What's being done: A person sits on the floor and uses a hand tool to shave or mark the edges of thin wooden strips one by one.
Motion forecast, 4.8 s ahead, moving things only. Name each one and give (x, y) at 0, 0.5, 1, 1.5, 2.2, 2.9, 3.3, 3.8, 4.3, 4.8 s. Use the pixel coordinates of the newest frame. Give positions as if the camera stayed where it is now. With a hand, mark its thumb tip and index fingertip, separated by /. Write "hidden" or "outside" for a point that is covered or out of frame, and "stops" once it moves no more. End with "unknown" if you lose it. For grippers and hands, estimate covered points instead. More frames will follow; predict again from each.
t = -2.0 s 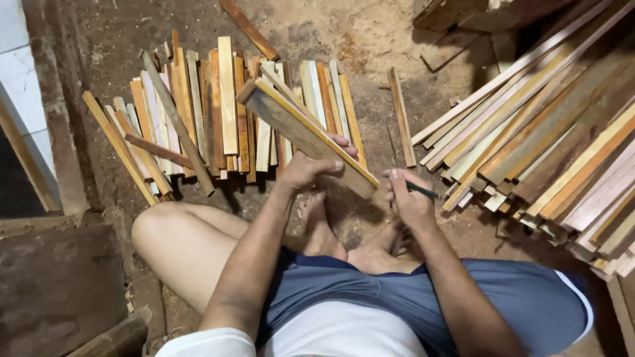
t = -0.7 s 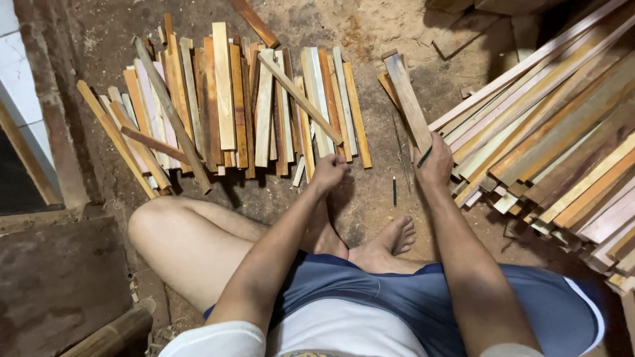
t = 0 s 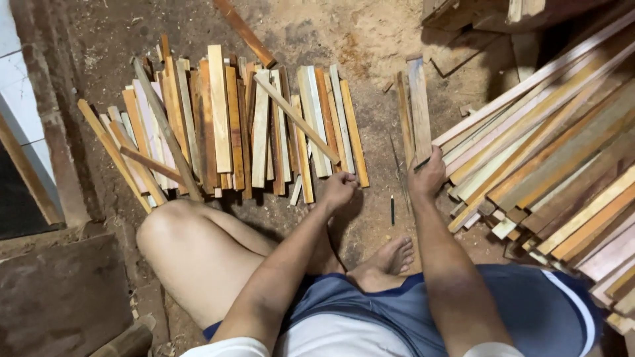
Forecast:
wooden marking template with end block: (420, 112) (397, 102) (375, 88) (361, 133) (370, 96) (326, 136) (322, 131) (322, 132) (314, 131) (349, 161)
dark green pencil: (422, 165) (399, 161) (388, 142) (374, 174) (418, 154) (386, 190) (382, 189) (382, 193) (376, 195) (371, 143)
golden yellow wooden strip: (354, 133) (354, 133) (354, 133) (353, 135) (349, 141) (336, 125) (329, 116) (332, 119) (328, 123) (337, 104)
left hand: (358, 184)/(357, 182) (364, 160)/(352, 160) (349, 152)/(351, 158) (352, 142)/(349, 143) (359, 151)/(363, 135) (364, 168)/(366, 135) (362, 164)/(363, 133) (358, 164)/(358, 128) (353, 164)/(352, 132) (379, 198)/(380, 168)
right hand: (416, 157)/(430, 147) (388, 151)/(405, 138) (373, 133)/(389, 121) (362, 173)/(372, 161) (375, 178)/(392, 148) (362, 191)/(377, 163) (360, 186)/(374, 162) (360, 188)/(373, 165) (359, 192)/(370, 171) (348, 119)/(336, 111)

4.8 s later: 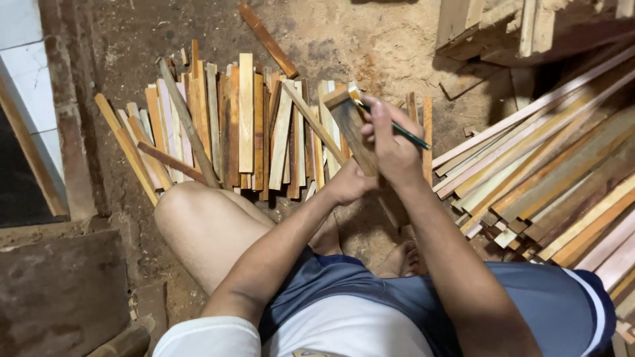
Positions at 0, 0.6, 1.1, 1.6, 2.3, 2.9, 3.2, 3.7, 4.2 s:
wooden marking template with end block: (364, 154) (351, 146) (333, 130) (344, 141) (398, 112) (424, 122) (418, 123) (387, 114) (358, 116)
dark green pencil: (395, 126) (399, 142) (439, 175) (409, 172) (419, 178) (424, 173) (420, 176) (403, 165) (388, 180)
golden yellow wooden strip: (357, 101) (351, 113) (349, 122) (353, 123) (362, 144) (408, 123) (413, 125) (424, 130) (424, 130)
cream wooden strip: (317, 125) (317, 125) (317, 125) (317, 125) (317, 125) (314, 123) (312, 126) (347, 110) (332, 103)
left hand: (391, 188)/(392, 161) (379, 183)/(382, 155) (365, 158)/(362, 122) (375, 177)/(377, 149) (368, 157)/(368, 137) (339, 161)/(335, 158) (331, 142)/(317, 144) (366, 139)/(363, 120) (376, 156)/(372, 133)
right hand: (377, 103)/(366, 98) (367, 118)/(357, 122) (412, 154)/(401, 154) (376, 148)/(366, 156) (387, 170)/(404, 154) (410, 165)/(429, 152) (401, 169)/(423, 157) (380, 159)/(400, 142) (372, 172)/(387, 148)

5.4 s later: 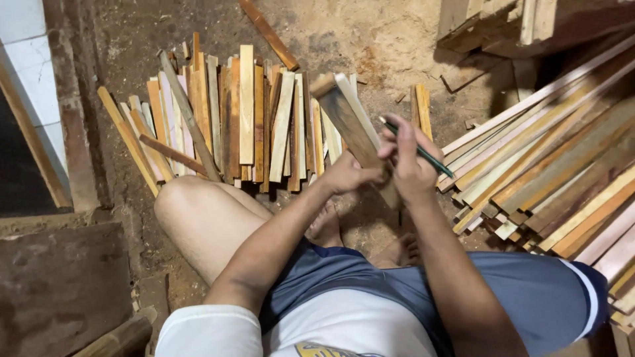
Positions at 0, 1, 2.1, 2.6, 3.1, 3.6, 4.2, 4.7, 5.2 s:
wooden marking template with end block: (355, 139) (313, 118) (446, 117) (435, 104) (395, 99) (400, 114) (339, 137) (342, 136) (349, 139)
dark green pencil: (418, 148) (420, 174) (451, 157) (439, 159) (417, 160) (427, 185) (393, 191) (422, 187) (416, 177)
cream wooden strip: (363, 121) (323, 105) (437, 102) (437, 116) (437, 136) stops
pale yellow wooden strip: (330, 103) (330, 103) (330, 103) (324, 113) (350, 94) (346, 130) (339, 131) (352, 135) (359, 129)
left hand: (381, 180)/(386, 157) (353, 145)/(350, 116) (355, 162)/(347, 157) (330, 157)/(315, 151) (361, 143)/(359, 131) (373, 154)/(370, 132) (384, 170)/(384, 144) (383, 177)/(386, 149) (382, 183)/(383, 160)
right hand: (404, 123)/(389, 114) (395, 159)/(387, 161) (437, 161)/(450, 150) (424, 152)/(441, 143) (380, 151)/(400, 141) (389, 178)/(419, 155) (372, 187)/(388, 163) (409, 166)/(412, 145) (389, 156)/(377, 160)

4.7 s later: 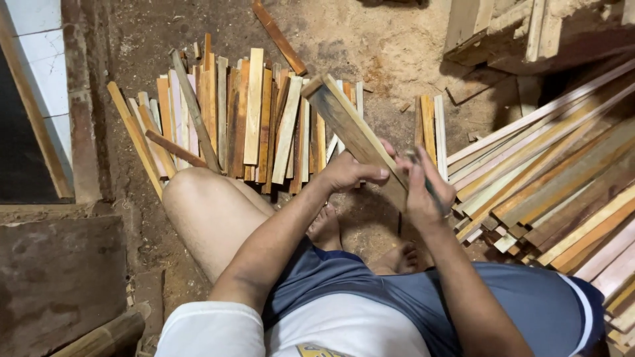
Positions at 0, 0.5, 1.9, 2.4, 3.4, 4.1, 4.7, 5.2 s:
wooden marking template with end block: (350, 134) (357, 137) (419, 102) (443, 114) (419, 105) (419, 114) (400, 106) (390, 115)
dark green pencil: (429, 185) (423, 175) (433, 175) (444, 167) (427, 161) (445, 181) (422, 190) (413, 193)
pale yellow wooden strip: (364, 127) (370, 123) (372, 130) (430, 118) (443, 138) stops
whitish wooden strip: (348, 102) (348, 102) (348, 102) (348, 102) (349, 114) (360, 125) (355, 125) (350, 125)
left hand: (389, 175)/(393, 148) (388, 182)/(390, 159) (381, 150)/(380, 136) (374, 161)/(366, 149) (354, 155)/(347, 153) (378, 146)/(380, 128) (384, 153)/(383, 135) (386, 158)/(385, 141)
right hand: (417, 164)/(419, 144) (396, 153)/(385, 158) (401, 161)/(425, 145) (426, 165)/(443, 153) (408, 154)/(427, 145) (407, 178)/(423, 165) (398, 179)/(425, 155) (391, 180)/(416, 157)

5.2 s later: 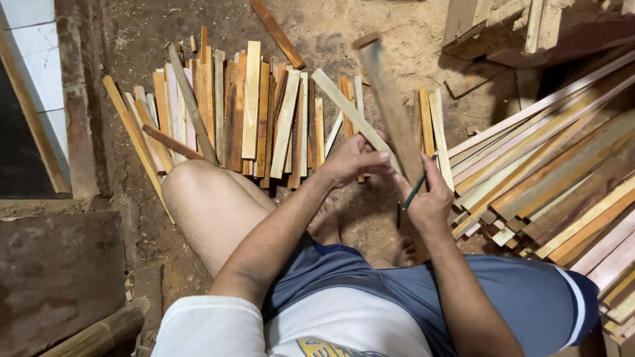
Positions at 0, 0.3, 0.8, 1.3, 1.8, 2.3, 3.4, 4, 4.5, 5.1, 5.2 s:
wooden marking template with end block: (392, 111) (350, 125) (349, 128) (368, 147) (368, 143) (334, 110) (417, 117) (472, 121) (419, 109) (410, 103) (404, 107)
dark green pencil: (415, 190) (402, 186) (406, 190) (421, 154) (424, 153) (457, 191) (424, 170) (462, 159) (422, 160) (425, 162) (426, 164)
whitish wooden strip: (355, 119) (361, 116) (365, 125) (371, 108) (370, 107) (346, 102) (391, 118) (454, 122) (448, 137) stops
orange and tan wooden strip: (345, 93) (345, 93) (345, 93) (345, 93) (345, 93) (345, 93) (345, 93) (345, 93) (353, 108) (376, 86) (371, 89)
left hand: (388, 155)/(387, 137) (393, 162)/(394, 137) (390, 164)/(392, 140) (393, 190)/(400, 170) (401, 188)/(407, 166) (370, 133)/(368, 110) (384, 156)/(379, 136) (361, 158)/(357, 154) (352, 162)/(344, 156) (392, 137)/(392, 128) (393, 150)/(397, 132)
right hand: (393, 176)/(418, 154) (382, 178)/(399, 156) (390, 179)/(408, 156) (398, 125)/(383, 126) (399, 123)/(381, 132) (440, 163)/(430, 162) (393, 164)/(417, 151) (454, 162)/(471, 154) (410, 158)/(427, 146) (404, 156)/(418, 142) (400, 164)/(417, 145)

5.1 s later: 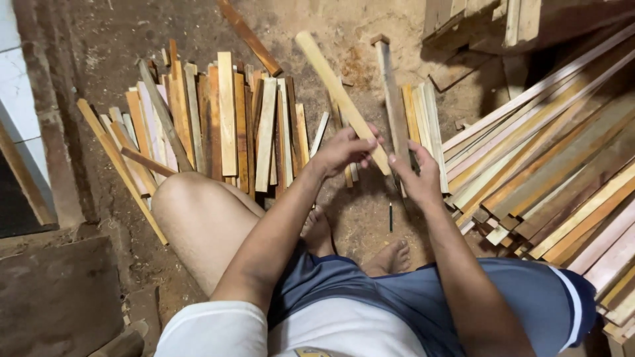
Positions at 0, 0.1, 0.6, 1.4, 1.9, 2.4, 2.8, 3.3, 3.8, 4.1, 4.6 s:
wooden marking template with end block: (393, 104) (387, 110) (345, 139) (337, 140) (334, 144) (352, 155) (366, 166) (313, 131) (395, 115) (457, 116) (443, 109)
dark green pencil: (414, 163) (414, 166) (389, 193) (388, 199) (405, 191) (415, 183) (412, 154) (450, 197) (414, 172) (459, 161) (444, 164)
orange and tan wooden strip: (344, 104) (334, 120) (311, 222) (293, 225) (298, 231) (343, 232) (384, 257) (331, 163) (432, 124) (488, 107) hidden
left hand: (377, 140)/(377, 131) (378, 155)/(381, 136) (383, 176)/(384, 147) (378, 175)/(377, 150) (377, 182)/(380, 153) (380, 200)/(385, 180) (388, 206)/(396, 187) (344, 150)/(341, 122) (398, 159)/(388, 137) (390, 176)/(386, 160) (369, 165)/(366, 159)
right hand: (392, 158)/(405, 143) (387, 168)/(403, 146) (373, 190)/(383, 165) (372, 192)/(383, 171) (394, 185)/(403, 160) (387, 153)/(373, 171) (386, 127)/(368, 128) (427, 175)/(415, 177) (392, 169)/(407, 148) (441, 163)/(456, 147) (437, 159)/(453, 144)

